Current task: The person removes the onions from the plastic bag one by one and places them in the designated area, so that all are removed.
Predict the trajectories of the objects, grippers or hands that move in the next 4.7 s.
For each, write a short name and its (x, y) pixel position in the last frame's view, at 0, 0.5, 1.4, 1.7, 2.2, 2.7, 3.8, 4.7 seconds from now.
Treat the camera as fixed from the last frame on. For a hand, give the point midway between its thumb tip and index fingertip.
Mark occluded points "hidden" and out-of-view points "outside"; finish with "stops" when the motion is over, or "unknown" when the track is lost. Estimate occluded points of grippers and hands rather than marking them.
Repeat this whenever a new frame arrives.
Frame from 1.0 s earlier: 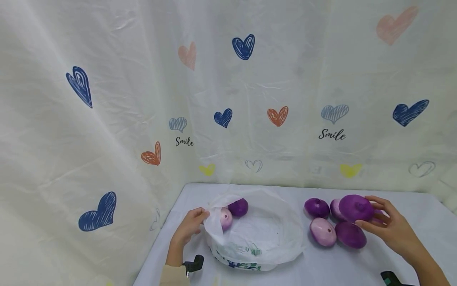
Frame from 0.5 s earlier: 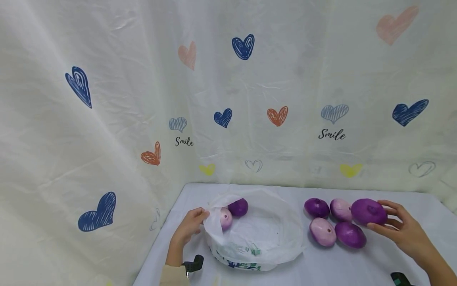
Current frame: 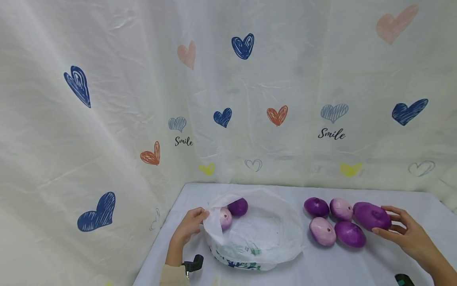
dark purple onion: (373, 218) (376, 223) (380, 231) stops
right hand: (383, 212) (385, 219) (391, 231) (392, 233) (391, 234) (390, 233) (381, 213) (296, 235)

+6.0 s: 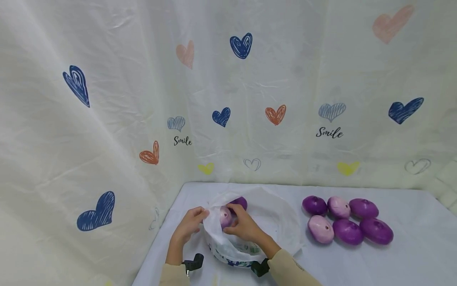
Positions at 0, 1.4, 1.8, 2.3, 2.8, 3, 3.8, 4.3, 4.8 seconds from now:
pale pink onion: (226, 217) (230, 220) (238, 219) (247, 219) (265, 217) (273, 217) (301, 220) (315, 226) (322, 236)
right hand: (231, 219) (235, 222) (243, 220) (253, 221) (271, 219) (279, 218) (308, 222) (322, 227) (328, 236)

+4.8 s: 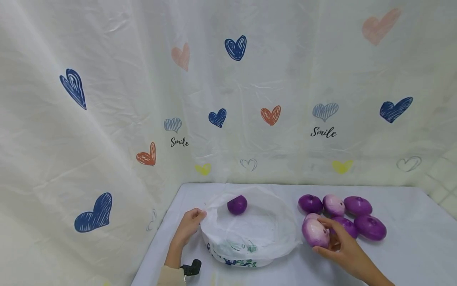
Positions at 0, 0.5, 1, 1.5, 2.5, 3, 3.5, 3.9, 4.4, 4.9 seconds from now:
pale pink onion: (316, 233) (319, 241) (319, 247) (319, 249) (317, 251) stops
right hand: (323, 233) (325, 242) (326, 248) (327, 249) (328, 250) (329, 237) (290, 221) (259, 218) (244, 211) (241, 207)

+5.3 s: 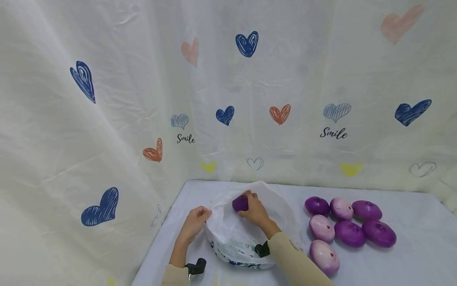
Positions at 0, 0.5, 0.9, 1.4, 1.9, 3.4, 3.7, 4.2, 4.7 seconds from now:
dark purple onion: (241, 204) (245, 209) (253, 216) (268, 224) (289, 228) (349, 244) (358, 251) (362, 261) hidden
right hand: (246, 205) (249, 209) (257, 217) (273, 225) (295, 230) (358, 246) (366, 251) (369, 259) unknown

